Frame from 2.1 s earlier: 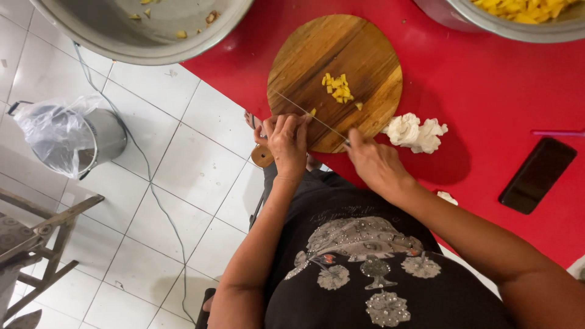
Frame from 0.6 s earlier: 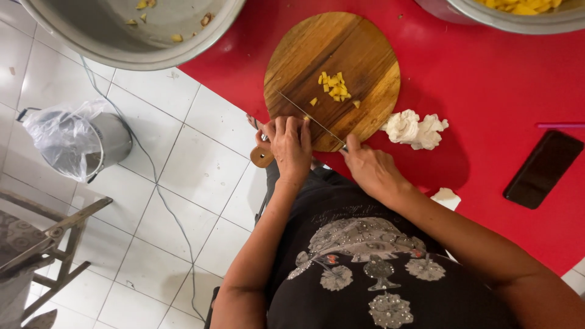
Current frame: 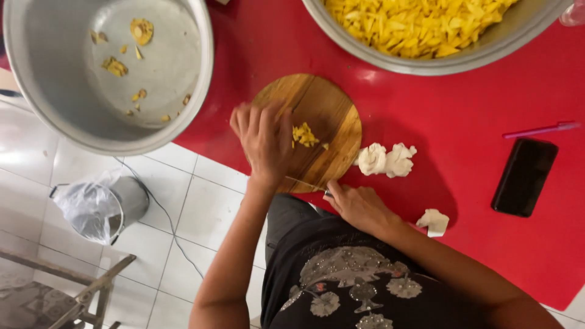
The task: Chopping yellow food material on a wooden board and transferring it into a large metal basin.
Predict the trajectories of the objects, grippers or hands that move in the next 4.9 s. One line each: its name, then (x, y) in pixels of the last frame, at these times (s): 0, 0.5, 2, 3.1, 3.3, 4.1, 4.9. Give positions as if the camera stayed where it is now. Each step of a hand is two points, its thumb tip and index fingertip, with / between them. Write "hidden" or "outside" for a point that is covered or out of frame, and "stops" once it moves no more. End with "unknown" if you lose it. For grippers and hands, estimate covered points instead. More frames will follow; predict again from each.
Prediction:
kitchen knife with black handle: (311, 186) (325, 163) (309, 164) (325, 167) (321, 162) (319, 164) (325, 156)
small yellow food piece: hidden hidden (291, 154) (298, 135) hidden hidden hidden
left hand: (288, 109)/(283, 105) outside (289, 162)/(283, 165) (287, 115)/(280, 122) (326, 30)/(322, 28) outside outside
right hand: (328, 196)/(334, 191) (345, 181)/(355, 177) (330, 187)/(340, 180) (336, 186)/(344, 179) (337, 183)/(345, 173) (339, 182)/(347, 176) (343, 181)/(350, 165)

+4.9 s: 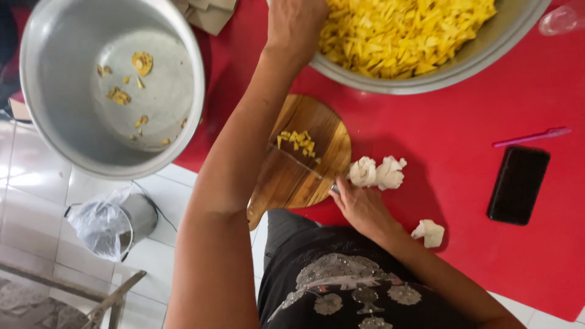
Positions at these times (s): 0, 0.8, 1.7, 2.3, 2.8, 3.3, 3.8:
kitchen knife with black handle: (313, 171) (316, 170) (297, 178) (315, 173) (318, 176) (319, 175) (305, 181)
small yellow food piece: hidden (276, 111) (275, 165) hidden hidden hidden hidden
left hand: (309, 8)/(321, 7) (277, 115)/(278, 109) (276, 171)/(268, 174) (274, 169)/(269, 170) (299, 27)/(308, 30) (307, 24)/(318, 27) unknown
right hand: (332, 195)/(337, 179) (333, 190)/(338, 182) (320, 197)/(329, 190) (331, 193)/(341, 188) (335, 196)/(342, 184) (337, 195)/(346, 186) (329, 199)/(332, 188)

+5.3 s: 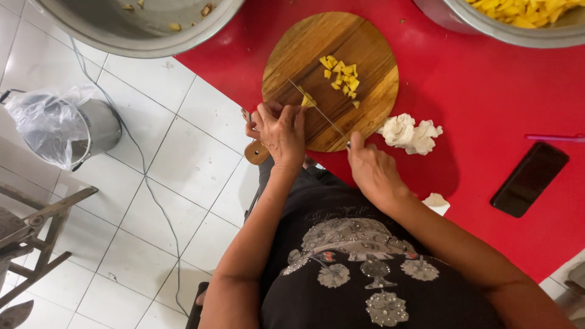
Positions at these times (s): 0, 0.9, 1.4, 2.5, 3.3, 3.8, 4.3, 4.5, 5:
kitchen knife with black handle: (329, 121) (325, 110) (315, 104) (322, 110) (354, 118) (356, 118) (423, 118) (548, 51) outside
yellow food wedge: (307, 101) (304, 97) (305, 96) (322, 94) hidden hidden hidden hidden hidden
left hand: (303, 109)/(294, 116) (300, 103)/(273, 101) (302, 104)/(266, 97) (302, 104)/(261, 95) outside outside unknown
right hand: (347, 151)/(355, 148) (343, 139)/(354, 136) (334, 134)/(340, 130) (340, 140)/(348, 135) (367, 145)/(376, 135) (369, 143)/(379, 137) (441, 143)/(448, 141) (559, 91)/outside outside

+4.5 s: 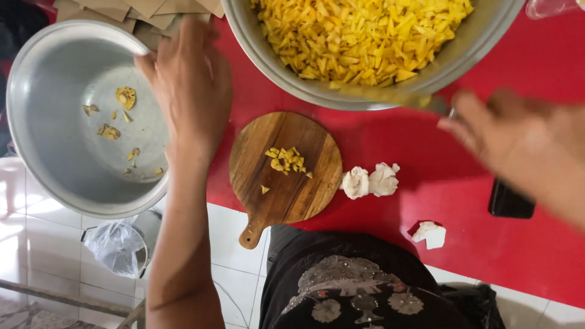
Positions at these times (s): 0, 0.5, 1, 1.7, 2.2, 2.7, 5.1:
kitchen knife with black handle: (411, 101) (337, 53) (425, 50) (358, 26) outside (328, 33) (479, 42)
left hand: (204, 61)/(214, 47) (205, 173)/(214, 166) (225, 171)/(231, 165) (238, 175)/(246, 166) (242, 175)/(249, 171) (246, 172)/(252, 169) outside
right hand: (438, 128)/(476, 113) (364, 66)/(376, 52) (438, 64)/(469, 55) (369, 38)/(393, 23) outside (355, 49)/(375, 37) (498, 90)/(513, 92)

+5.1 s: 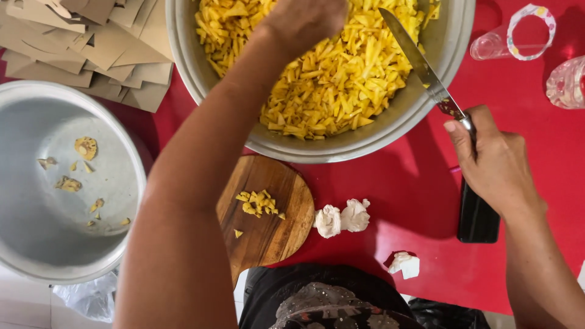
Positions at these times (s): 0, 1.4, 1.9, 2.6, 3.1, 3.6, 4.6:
kitchen knife with black handle: (431, 82) (421, 76) (421, 83) (385, 139) (277, 240) (279, 229) (253, 224)
yellow food wedge: hidden hidden hidden (225, 120) (219, 237) (247, 223) (246, 225)
right hand: (452, 127)/(466, 128) (443, 127)/(456, 128) (441, 132)/(453, 134) (404, 181)/(419, 171) (301, 258)/(304, 241) (304, 249)/(311, 236) (277, 242)/(287, 233)

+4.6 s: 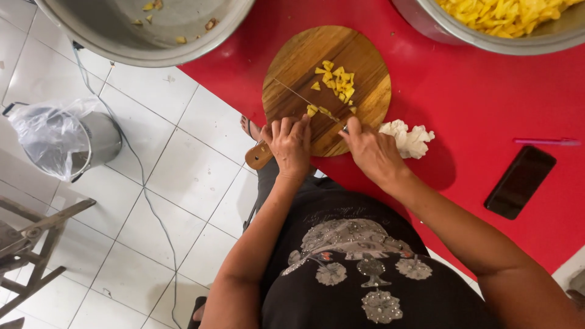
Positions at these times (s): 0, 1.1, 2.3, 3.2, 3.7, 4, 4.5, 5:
kitchen knife with black handle: (322, 111) (323, 122) (345, 115) (347, 113) (352, 110) (358, 102) (353, 100) (349, 117)
few yellow food strips: hidden hidden hidden hidden hidden (370, 33) (315, 97) (318, 93)
left hand: (307, 121)/(306, 122) (306, 118)/(303, 127) outside outside unknown
right hand: (339, 139)/(350, 135) (336, 145)/(348, 146) (357, 142)/(368, 130) (365, 138)/(368, 135) (366, 133)/(371, 131) (370, 128)/(378, 119) (367, 130)/(378, 126) (361, 145)/(371, 142)

